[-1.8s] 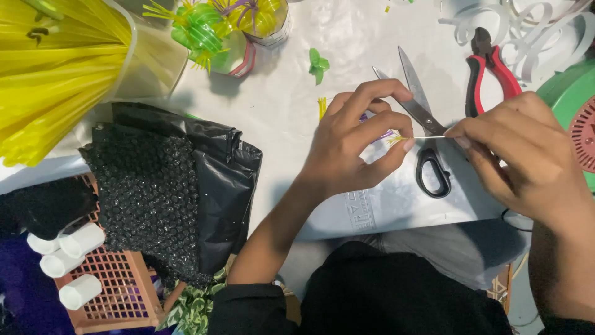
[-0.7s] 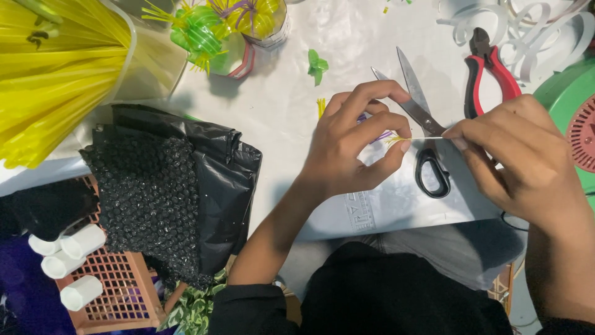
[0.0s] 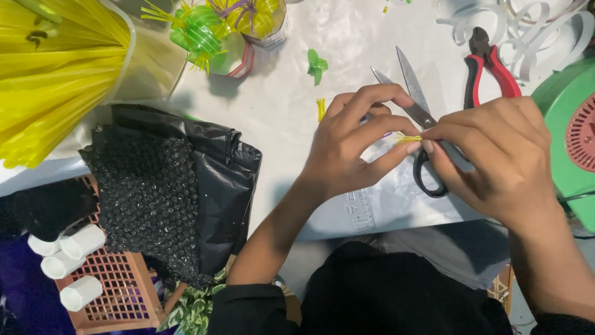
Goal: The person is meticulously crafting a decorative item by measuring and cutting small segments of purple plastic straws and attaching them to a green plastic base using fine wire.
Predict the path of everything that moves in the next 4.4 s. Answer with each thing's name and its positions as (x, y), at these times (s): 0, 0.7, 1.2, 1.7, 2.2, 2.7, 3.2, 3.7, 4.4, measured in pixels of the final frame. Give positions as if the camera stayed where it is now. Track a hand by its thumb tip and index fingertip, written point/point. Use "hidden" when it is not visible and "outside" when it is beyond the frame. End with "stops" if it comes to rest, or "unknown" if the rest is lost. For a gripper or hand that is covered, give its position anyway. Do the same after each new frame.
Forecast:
left hand: (418, 140)/(414, 134) (412, 145)/(410, 137) (410, 144)/(409, 145) (410, 145)/(406, 145) (408, 144)/(407, 146) (412, 144)/(411, 144) stops

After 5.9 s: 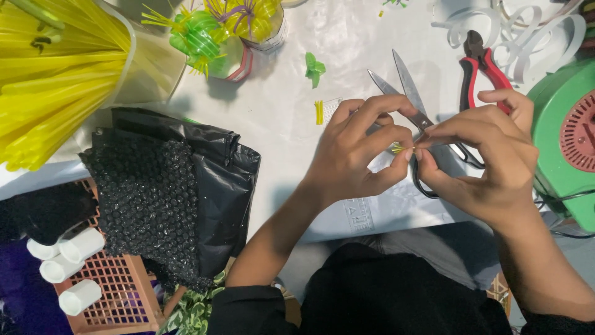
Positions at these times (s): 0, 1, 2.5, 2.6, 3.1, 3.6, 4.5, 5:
thin wire with yellow fringed straw tip: (410, 148) (410, 148) (410, 147) (410, 147) (406, 142) (336, 109) (345, 107) (349, 105)
left hand: (409, 145)/(407, 146) (408, 146)/(406, 146) (406, 144)/(406, 145) (406, 144)/(406, 145) (401, 139)/(401, 143) (340, 102)/(336, 102) (344, 106)/(341, 106) (347, 101)/(345, 103)
right hand: (416, 138)/(431, 132) (417, 139)/(431, 133) (416, 138)/(430, 132) (416, 138)/(430, 134) (414, 135)/(429, 129) (342, 103)/(358, 90) (349, 107)/(376, 82) (350, 103)/(381, 78)

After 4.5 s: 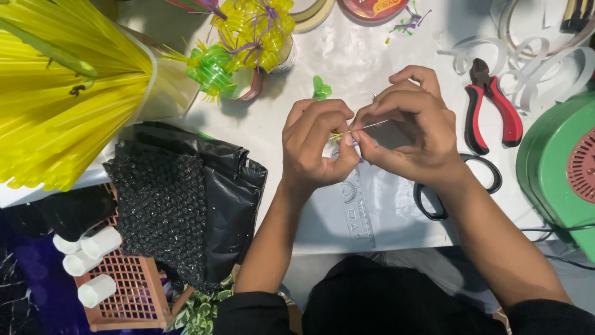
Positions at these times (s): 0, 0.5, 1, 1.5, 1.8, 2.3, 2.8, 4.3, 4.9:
thin wire with yellow fringed straw tip: (347, 132) (350, 130) (352, 129) (354, 127) (353, 125) (358, 122) (339, 100) (364, 112) (372, 104)
left hand: (345, 130)/(343, 130) (348, 127)/(346, 128) (352, 126)/(350, 128) (355, 126)/(353, 126) (353, 123)/(352, 125) (349, 122)/(347, 124) (328, 105)/(327, 101) (357, 115)/(356, 107) (368, 125)/(362, 103)
right hand: (351, 131)/(376, 111) (352, 127)/(381, 107) (356, 124)/(382, 101) (361, 124)/(383, 92) (361, 117)/(386, 87) (415, 85)/(462, 29) (457, 52)/(469, 61) (366, 112)/(366, 106) (380, 99)/(373, 105)

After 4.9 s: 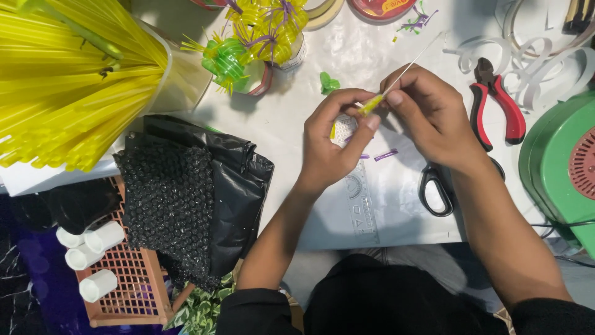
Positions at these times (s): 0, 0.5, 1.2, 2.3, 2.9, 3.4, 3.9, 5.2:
thin wire with yellow fringed straw tip: (379, 98) (372, 100) (367, 91) (381, 98) (383, 95) (376, 100) (377, 97) (370, 116)
left hand: (376, 118)/(370, 96) (364, 107)/(369, 97) (358, 103)/(360, 97) (367, 109)/(357, 87) (342, 112)/(342, 89) (370, 111)/(361, 91) (369, 105)/(370, 103) (353, 99)/(348, 97)
right hand: (388, 93)/(380, 99) (380, 103)/(377, 105) (386, 90)/(402, 62) (422, 68)/(423, 70) (424, 66)/(424, 69) (406, 78)/(409, 77) (462, 56)/(443, 59) (456, 65)/(436, 64)

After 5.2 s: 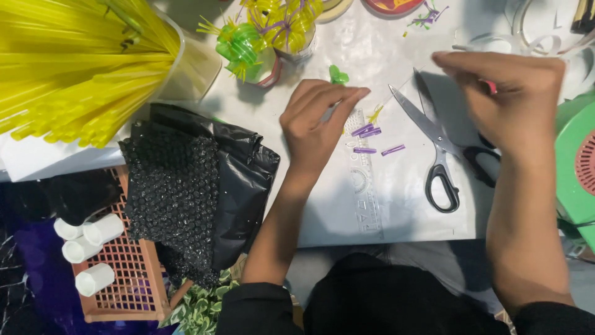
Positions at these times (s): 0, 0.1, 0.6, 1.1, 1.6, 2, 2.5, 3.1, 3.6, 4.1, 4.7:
thin wire with yellow fringed straw tip: (379, 110) (379, 110) (376, 113) (404, 61) (421, 55) (493, 84) (471, 92) (468, 90) (469, 91) (447, 87) (438, 89)
small green plastic flower base: (337, 75) (337, 75) (337, 75) (337, 75) (351, 79) (387, 103) (391, 104) stops
left hand: (362, 92)/(357, 90) (350, 88)/(358, 82) (322, 83)/(325, 70) (327, 106)/(325, 70) (342, 85)/(342, 63) (378, 120)/(367, 89) (382, 122)/(374, 92) (383, 121)/(374, 93) (383, 119)/(384, 100) (380, 115)/(391, 102) (380, 115)/(387, 99)
right hand: (463, 62)/(444, 61) (444, 71)/(427, 68) (396, 99)/(388, 97) (405, 70)/(409, 73) (408, 74)/(413, 72) (454, 95)/(465, 91) (435, 96)/(449, 98) (436, 94)/(452, 98) (440, 93)/(460, 101) (425, 91)/(436, 90) (424, 89)/(434, 94)

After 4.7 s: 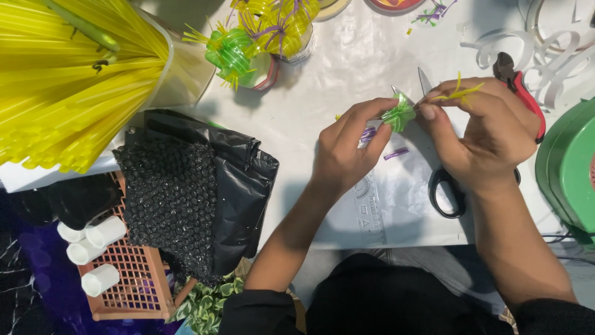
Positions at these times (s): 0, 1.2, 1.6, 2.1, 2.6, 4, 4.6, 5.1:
thin wire with yellow fringed straw tip: (444, 98) (453, 96) (461, 76) (488, 88) (544, 199) (566, 216) (453, 149) (427, 122)
small green plastic flower base: (399, 114) (400, 124) (402, 113) (405, 115) (424, 159) (422, 166) (415, 154) (407, 152)
left hand: (383, 119)/(390, 104) (390, 133)/(390, 95) (386, 115)/(387, 95) (394, 124)/(404, 117) (408, 166)/(411, 162) (411, 173)/(408, 160) (406, 160)/(408, 150) (402, 157)/(399, 142)
right hand: (430, 94)/(441, 100) (431, 104)/(444, 102) (434, 83)/(450, 87) (449, 89)/(471, 99) (497, 181)/(471, 178) (517, 196)/(497, 187) (447, 160)/(433, 142) (413, 138)/(424, 126)

